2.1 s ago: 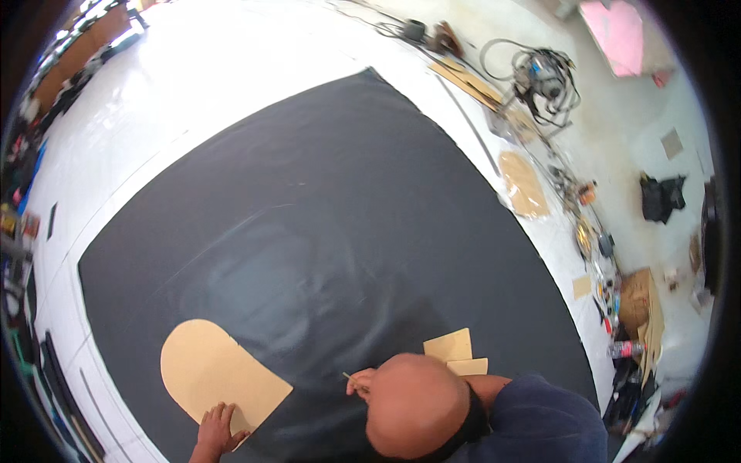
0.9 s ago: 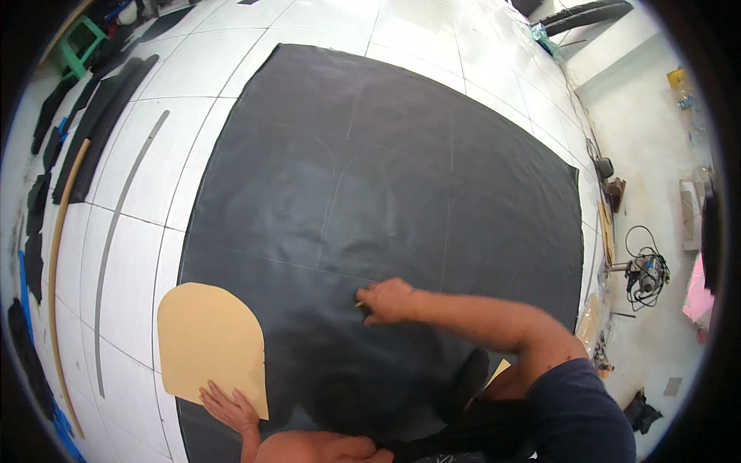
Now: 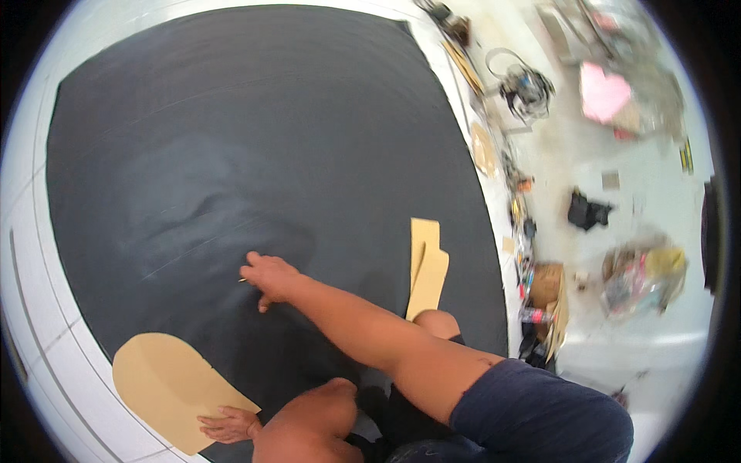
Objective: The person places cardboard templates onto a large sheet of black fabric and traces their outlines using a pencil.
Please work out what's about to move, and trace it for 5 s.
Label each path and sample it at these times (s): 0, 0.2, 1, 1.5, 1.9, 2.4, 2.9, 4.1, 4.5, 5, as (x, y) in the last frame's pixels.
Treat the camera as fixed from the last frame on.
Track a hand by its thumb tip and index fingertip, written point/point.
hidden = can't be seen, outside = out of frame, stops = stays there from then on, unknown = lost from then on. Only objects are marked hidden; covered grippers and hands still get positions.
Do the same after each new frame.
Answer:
arch-shaped cardboard template: (176, 388) (178, 392) (176, 396) (176, 396) (177, 391) (179, 363) (187, 352) (179, 341) stops
creased rectangular cardboard template: (428, 281) (428, 281) (424, 280) (422, 285) (410, 293) (402, 310) (395, 311) (387, 317) (394, 289) (406, 268)
small pencil: (243, 279) (248, 288) hidden hidden hidden hidden hidden hidden (430, 288) (434, 259)
left hand: (217, 408)/(196, 419) (205, 401)/(185, 413) outside (195, 455)/(172, 444) (207, 424)/(185, 411) (230, 397)/(207, 377) (215, 401)/(191, 386) (205, 398)/(180, 380) stops
right hand: (264, 309)/(250, 283) (268, 311)/(257, 283) (397, 281)/(413, 264) (401, 277)/(415, 260) (393, 299)/(397, 282) (386, 329)/(390, 308) (380, 332)/(384, 311) (409, 323)/(418, 312) (425, 294)/(427, 287) (437, 263)/(441, 257)

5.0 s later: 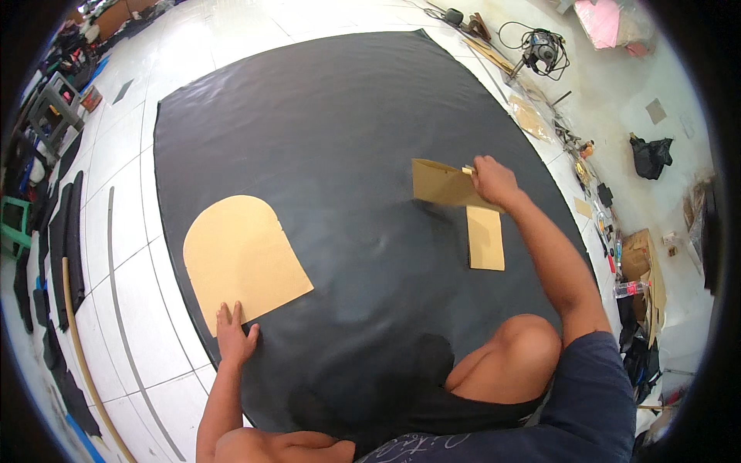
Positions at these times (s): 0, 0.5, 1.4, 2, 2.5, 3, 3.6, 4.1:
creased rectangular cardboard template: (447, 185) (404, 143) (353, 190) (336, 251) (330, 263) stops
small pencil: (469, 170) hidden hidden (380, 263) (327, 280) (323, 274) stops
right hand: (472, 172)/(476, 168) (442, 160)/(446, 165) (402, 236)/(406, 240) (369, 276)/(376, 259) (320, 287)/(323, 254) (318, 280)/(319, 249) (326, 274)/(320, 249) (325, 275)/(321, 249)

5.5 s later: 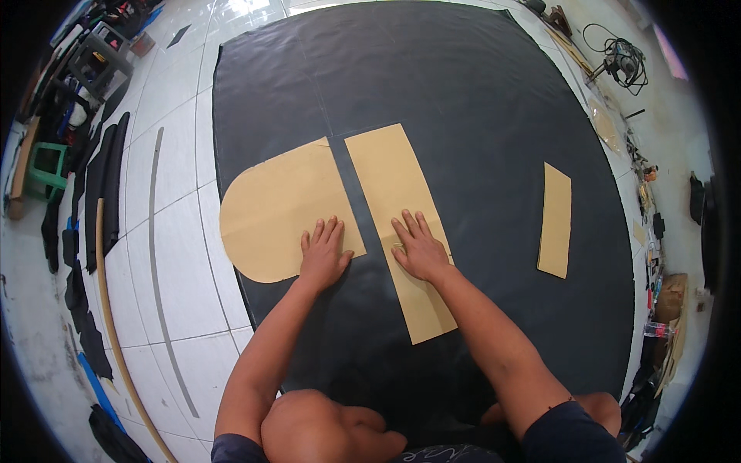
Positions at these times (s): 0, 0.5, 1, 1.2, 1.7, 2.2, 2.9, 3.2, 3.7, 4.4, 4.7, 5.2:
arch-shaped cardboard template: (289, 212) (301, 210) (303, 210) stops
creased rectangular cardboard template: (403, 231) (402, 232) (402, 231) (402, 231) (402, 231) (402, 230) (402, 230) (401, 230) (400, 231) (427, 285) (430, 306) (430, 310)
small pencil: (398, 247) (397, 246) (398, 247) (398, 247) (398, 246) (397, 244) (395, 243) (393, 244) (393, 244) (424, 314) (429, 339) (428, 346)
left hand: (348, 255)/(342, 223) (364, 254)/(353, 222) (364, 255)/(352, 222) unknown

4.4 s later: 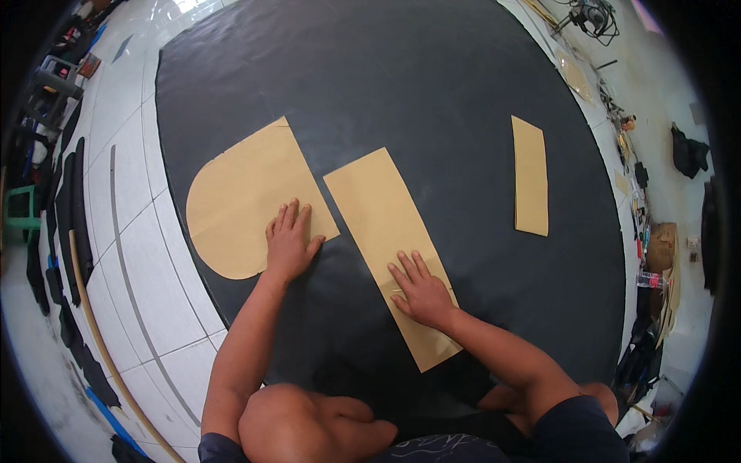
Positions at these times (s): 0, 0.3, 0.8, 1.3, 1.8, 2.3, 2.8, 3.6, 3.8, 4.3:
creased rectangular cardboard template: (396, 259) (405, 281) (406, 286) (412, 285) (413, 289) (413, 278) (365, 209) (358, 204) stops
small pencil: (397, 291) (406, 316) (407, 323) (408, 327) (404, 327) (400, 309) (356, 223) stops
right hand: (396, 296)/(392, 266) (405, 322)/(402, 293) (405, 330)/(401, 300) (404, 332)/(401, 301) (401, 332)/(399, 300) (395, 315)/(395, 282) (354, 234)/(353, 196) (348, 228)/(347, 190) stops

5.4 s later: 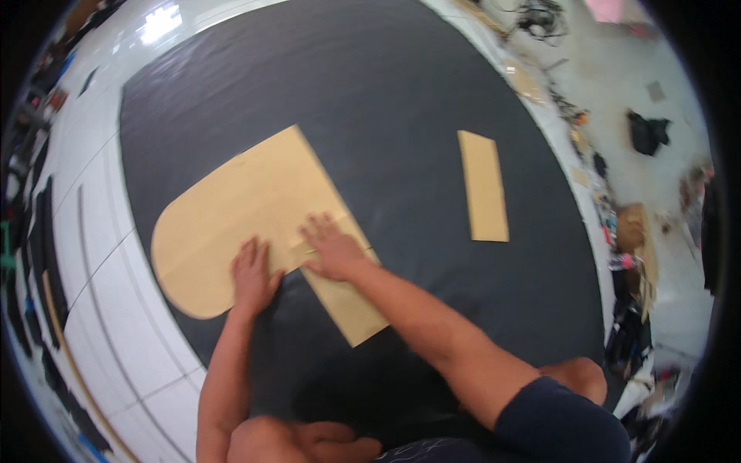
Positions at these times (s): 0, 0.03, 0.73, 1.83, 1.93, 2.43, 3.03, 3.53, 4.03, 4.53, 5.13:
creased rectangular cardboard template: (322, 235) (317, 237) (422, 208) stops
long folded cardboard strip template: (485, 188) (485, 188) (484, 188) (496, 129) (486, 144) (600, 212) (346, 260) (342, 295) (358, 282) (338, 256) (326, 250)
small pencil: (313, 251) (308, 253) hidden (565, 150) (586, 158) hidden hidden hidden hidden (370, 238) (360, 231)
right hand: (307, 265)/(303, 226) (304, 266)/(300, 227) (481, 234)/(508, 235) (547, 133)/(553, 146) (565, 124)/(567, 138) (637, 108)/(602, 100) (385, 249)/(391, 261) (404, 260)/(400, 281) (392, 281)/(406, 282) (361, 241)/(374, 243) (350, 232)/(364, 235)

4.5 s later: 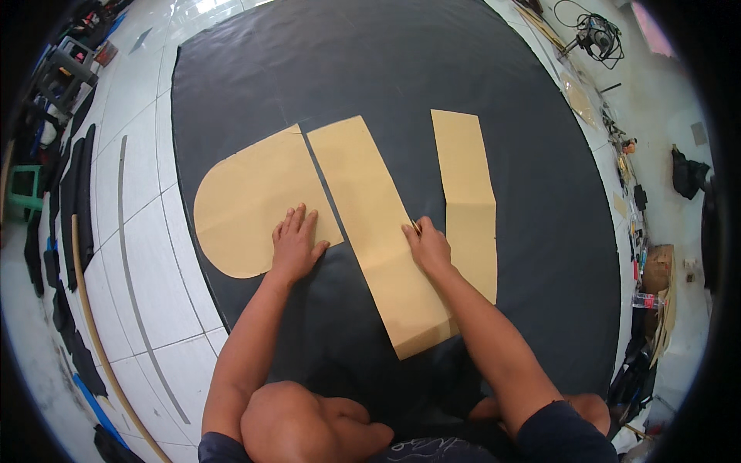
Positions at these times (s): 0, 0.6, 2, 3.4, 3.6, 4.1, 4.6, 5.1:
left hand: (325, 244)/(314, 210) (324, 243)/(329, 206) stops
right hand: (406, 226)/(419, 231) (397, 216)/(410, 221) (376, 267)/(378, 243) (378, 266)/(377, 244) (374, 265)/(372, 240) (370, 259)/(357, 230) stops

